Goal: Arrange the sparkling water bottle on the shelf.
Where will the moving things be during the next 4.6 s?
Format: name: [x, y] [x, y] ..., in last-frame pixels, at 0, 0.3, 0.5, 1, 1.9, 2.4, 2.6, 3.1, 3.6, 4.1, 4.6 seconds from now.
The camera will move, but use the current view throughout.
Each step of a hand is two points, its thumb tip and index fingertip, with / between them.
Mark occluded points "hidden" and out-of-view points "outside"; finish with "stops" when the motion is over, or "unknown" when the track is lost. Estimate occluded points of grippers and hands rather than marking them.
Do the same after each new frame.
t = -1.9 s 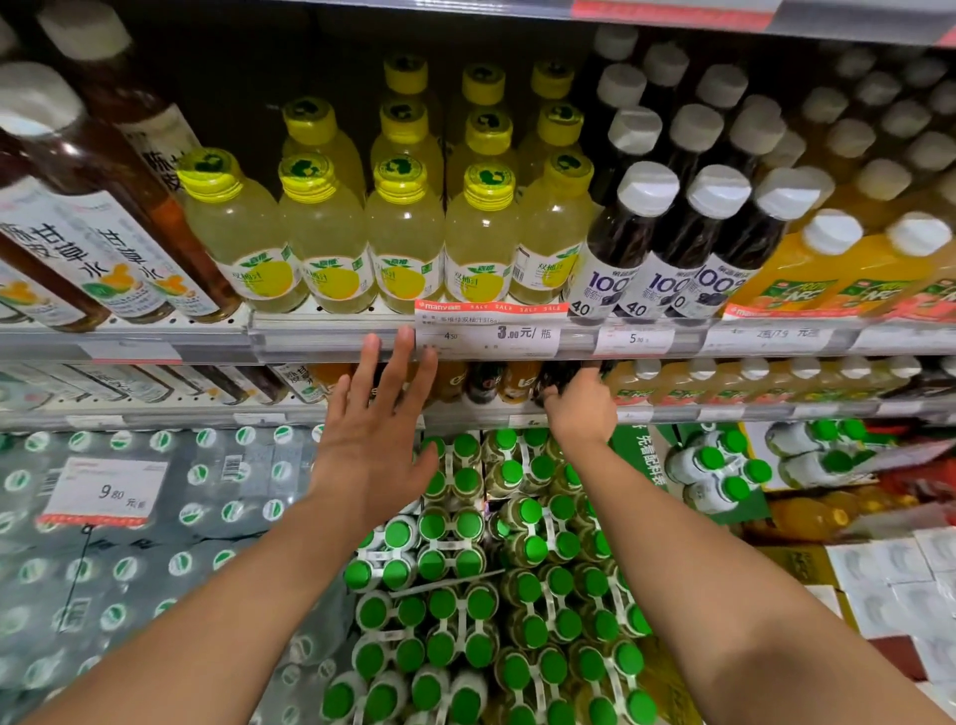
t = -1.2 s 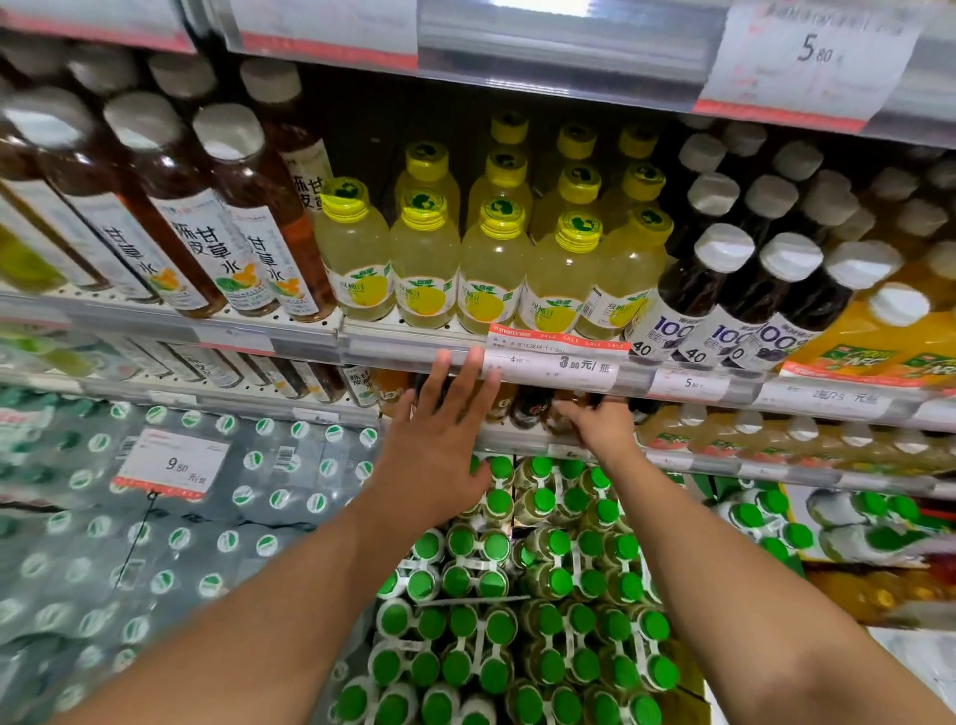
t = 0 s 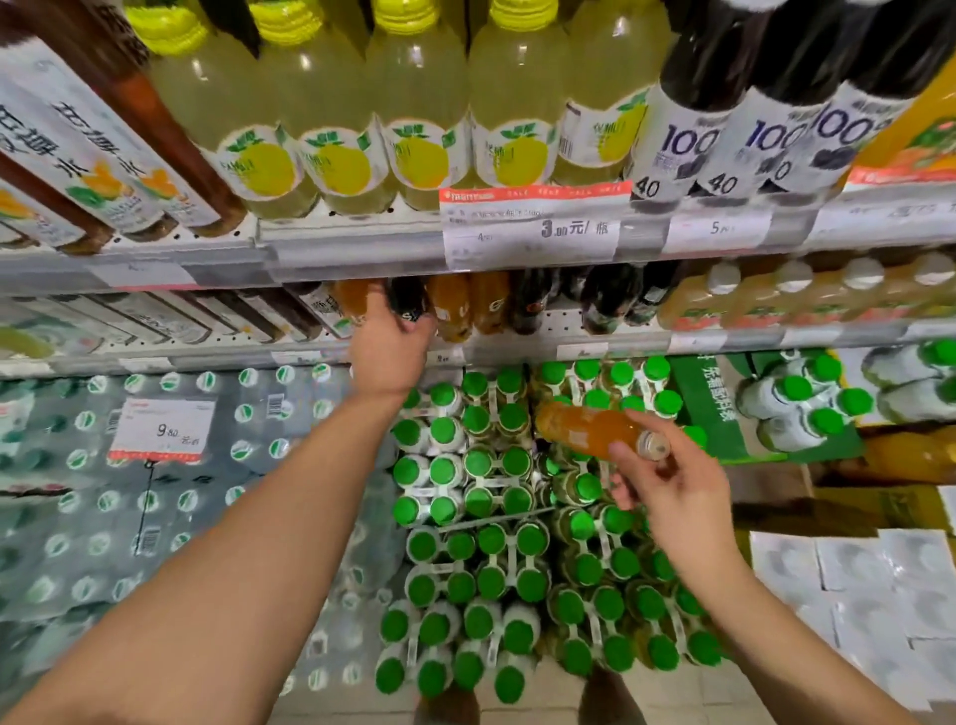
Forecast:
small orange soda bottle with silver cap: [597, 432] [604, 454] [572, 432] [425, 328] [412, 309] stops
small dark soda bottle with silver cap: [406, 299] [405, 313] [375, 321] [258, 432] [275, 456] [441, 408] [507, 405] [582, 307] [562, 303] [575, 298] [575, 298]
left hand: [425, 318]/[393, 302] [413, 284]/[397, 308] [397, 316]/[391, 310] [293, 427]/[275, 394] [304, 455]/[292, 428] [459, 413]/[455, 379] [520, 410]/[518, 370] [446, 358]/[440, 277] [446, 379]/[445, 299] [498, 383]/[511, 357] [542, 296]/[523, 328]
right hand: [618, 450]/[624, 417] [622, 477]/[628, 431] [584, 446]/[588, 403] [411, 338]/[416, 306] [390, 309]/[406, 309] [433, 457]/[454, 389] [489, 430]/[506, 384] [563, 329]/[593, 300] [547, 299]/[584, 315] [617, 330]/[632, 289] [655, 293]/[671, 317]

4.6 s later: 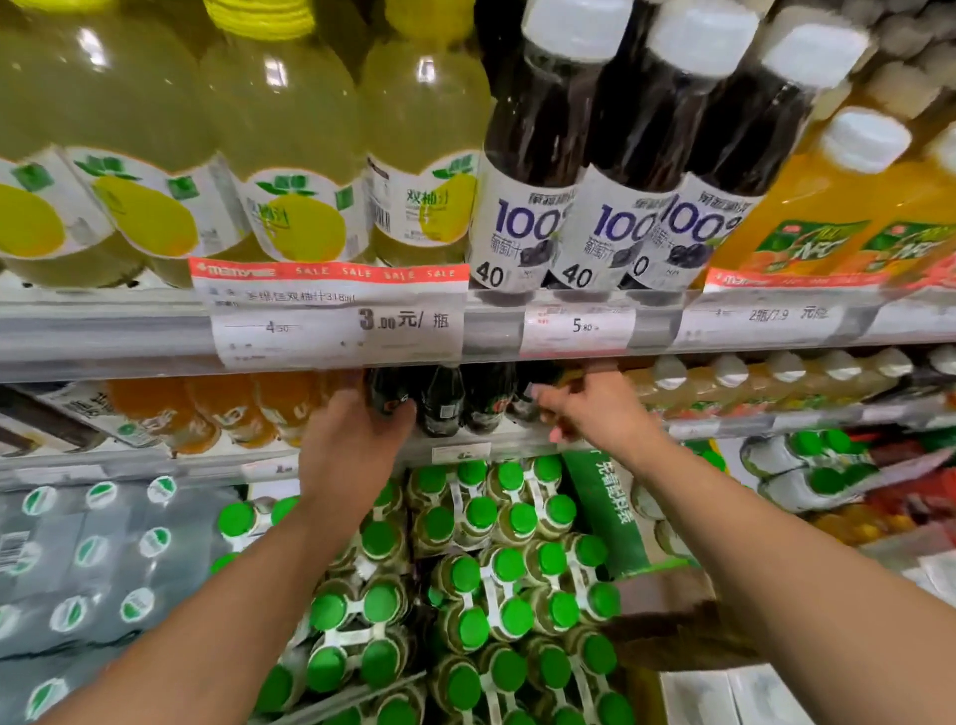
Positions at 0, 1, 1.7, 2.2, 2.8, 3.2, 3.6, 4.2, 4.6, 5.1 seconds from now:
small orange soda bottle with silver cap: [232, 407] [232, 407] [220, 401] [235, 382] [209, 407] stops
left hand: [399, 393]/[377, 432] [418, 406]/[397, 421] [238, 421]/[216, 389] [286, 382]/[260, 393] [163, 415]/[97, 380] [179, 406]/[123, 386] [177, 418]/[129, 398] [157, 516]/[164, 489] [31, 655]/[69, 549] unknown
right hand: [532, 389]/[551, 416] [548, 405]/[569, 397] [317, 391]/[330, 417] [321, 387]/[347, 385] [166, 435]/[214, 356] [194, 399]/[240, 384] [193, 401]/[226, 400] [230, 505]/[234, 470] [234, 652]/[251, 591] outside/[61, 700]

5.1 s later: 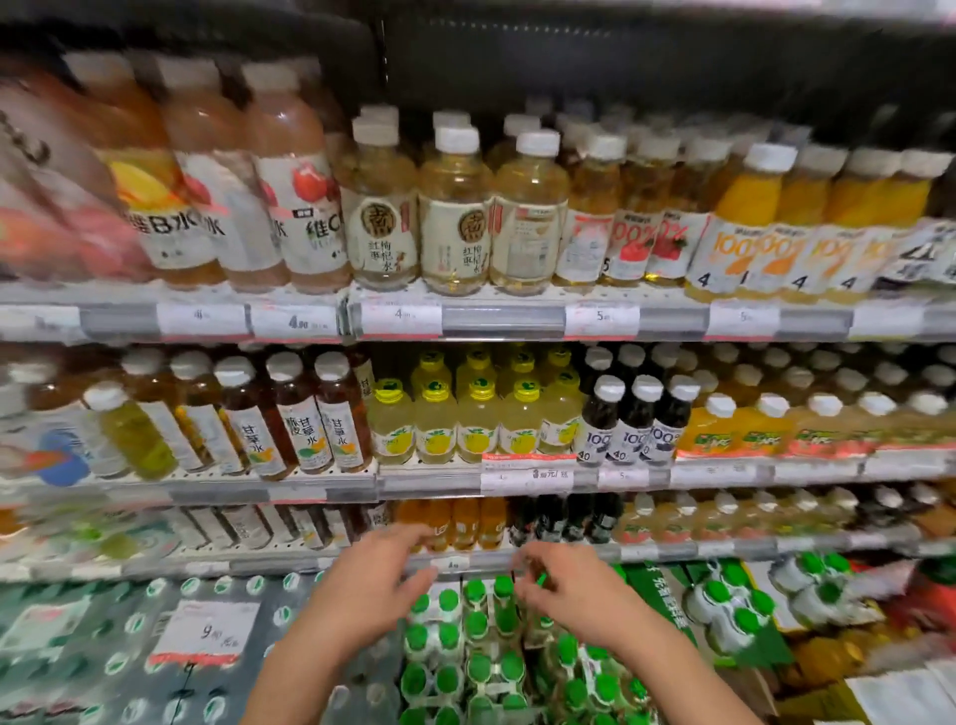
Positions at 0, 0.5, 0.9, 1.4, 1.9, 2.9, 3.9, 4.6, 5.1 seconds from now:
left hand: [444, 562]/[439, 520] [354, 429]/[315, 336] [343, 410]/[312, 323] [289, 345]/[277, 228] [9, 79]/outside [13, 100]/outside outside/[15, 112] outside outside
right hand: [518, 584]/[512, 566] [499, 443]/[510, 380] [471, 423]/[472, 339] [431, 378]/[428, 303] outside outside unknown

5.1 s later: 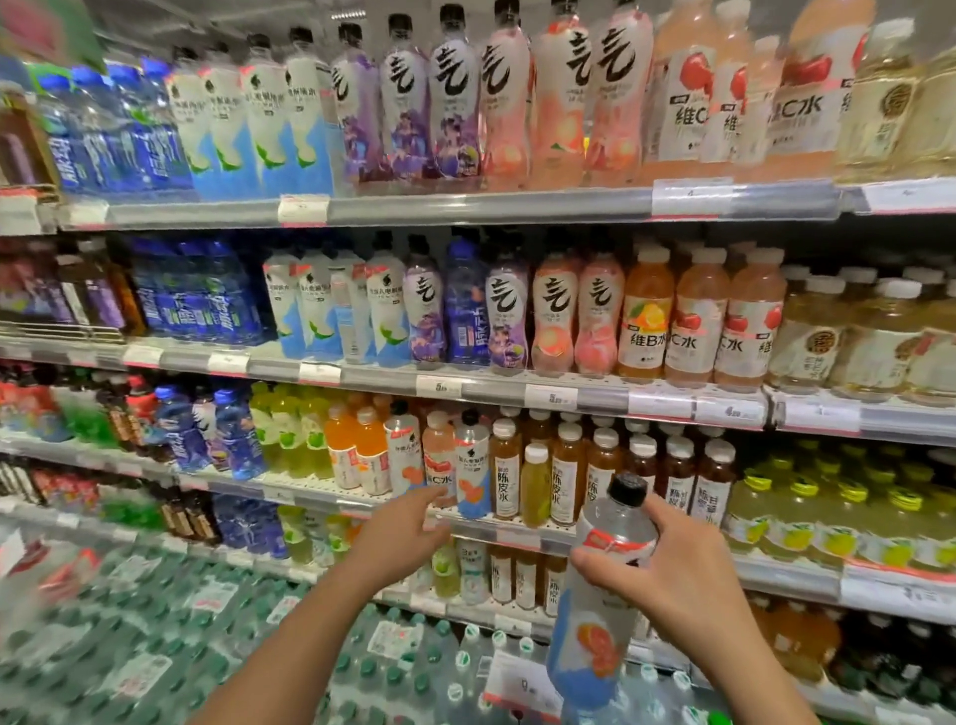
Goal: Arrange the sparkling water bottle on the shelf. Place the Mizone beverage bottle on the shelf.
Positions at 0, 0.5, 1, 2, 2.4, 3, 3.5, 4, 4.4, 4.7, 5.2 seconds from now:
blue and white grapefruit electrolyte bottle with black cap: [600, 598] [515, 538] [486, 520] [429, 462] [434, 462] [433, 457] stops
pink vitamin C water bottle with cherry label: [439, 457] [439, 457] [437, 448] [329, 568] [340, 573] [364, 567] [361, 588] [384, 584] [377, 572] [389, 563] [542, 465]
left hand: [452, 523]/[449, 484] [424, 446]/[434, 415] [433, 451]/[434, 429] [326, 559]/[323, 531] [338, 563]/[336, 535] [366, 551]/[365, 522] [364, 566]/[364, 537] [389, 563]/[388, 534] [381, 549]/[379, 523] [395, 531]/[392, 503] [551, 414]/[551, 381]
right hand: [566, 558]/[613, 512] [474, 488]/[519, 484] [445, 494]/[485, 479] [405, 456]/[432, 427] [418, 453]/[438, 420] [420, 444]/[432, 426] [459, 445]/[470, 418] [460, 450]/[468, 429] [446, 447]/[465, 410] [397, 536]/[414, 510] [525, 469]/[541, 424]

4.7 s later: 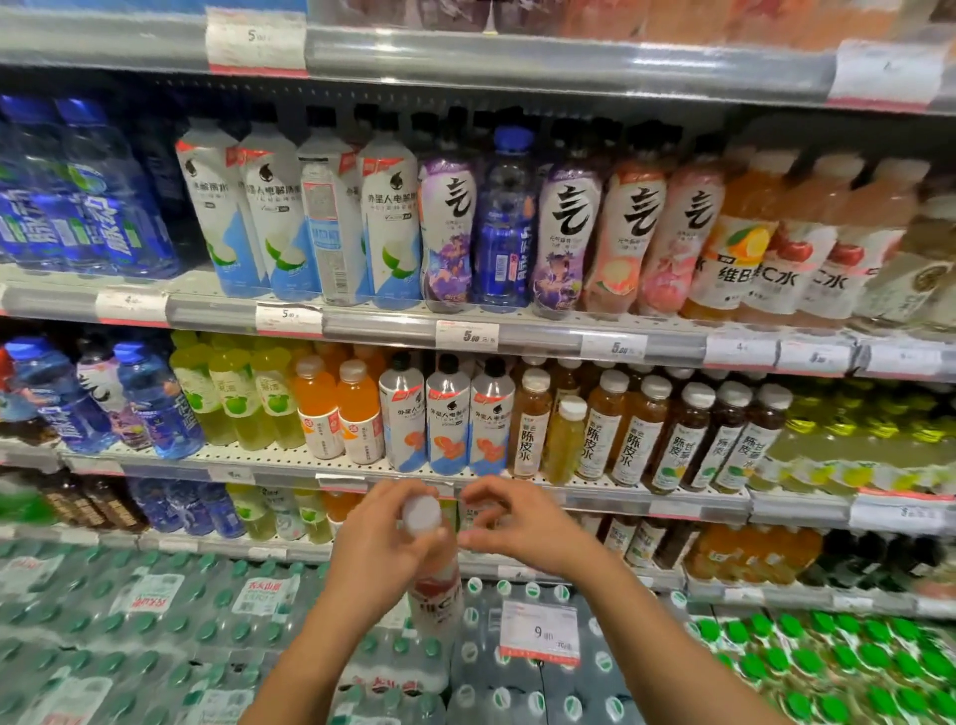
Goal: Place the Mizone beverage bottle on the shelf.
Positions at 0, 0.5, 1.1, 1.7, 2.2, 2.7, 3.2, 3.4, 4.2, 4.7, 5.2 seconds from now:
pink vitamin C water bottle with cherry label: [432, 565] [660, 443] outside outside outside outside stops
left hand: [445, 533]/[437, 497] [708, 388]/[700, 340] [892, 147]/[881, 60] [866, 150]/[867, 57] [881, 147]/[863, 62] [915, 134]/[884, 52] [940, 96]/[890, 43] outside outside outside outside/[938, 23]
right hand: [453, 540]/[459, 499] [655, 457]/[660, 393] outside outside outside outside outside outside outside outside outside

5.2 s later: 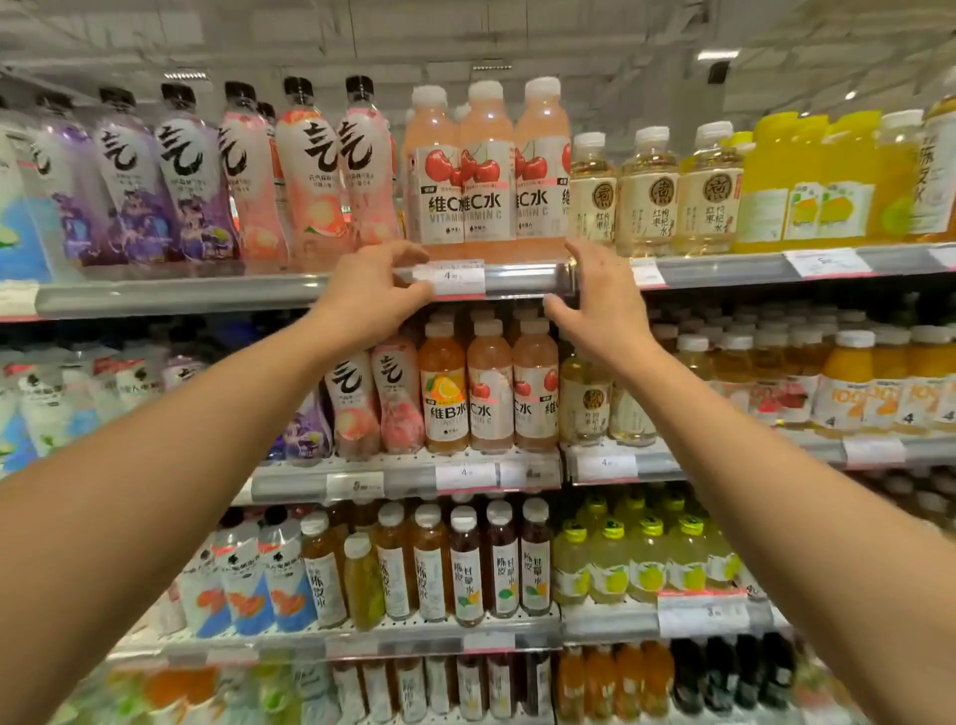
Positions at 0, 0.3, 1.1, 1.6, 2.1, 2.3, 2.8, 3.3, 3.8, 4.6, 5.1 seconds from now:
small yellow-green juice bottle with white cap: [363, 582] [363, 582] [363, 582] [363, 582] [363, 582] [363, 582] [359, 598] [346, 631] [552, 407] [756, 275] [754, 273]
left hand: [430, 286]/[427, 255] [420, 450]/[429, 421] [356, 558]/[357, 499] outside/[262, 694] [172, 718]/[184, 675] [150, 708]/[169, 664] [149, 702]/[178, 655] [342, 637]/[344, 558] [590, 404]/[569, 372] [814, 255]/[773, 237] [817, 241]/[763, 244]
right hand: [548, 295]/[568, 241] [506, 471]/[506, 446] [486, 554]/[483, 497] [434, 604]/[436, 568] [351, 693]/[359, 634] [335, 582]/[348, 527] [361, 582]/[358, 544] [325, 595]/[354, 561] [597, 402]/[611, 389] outside outside

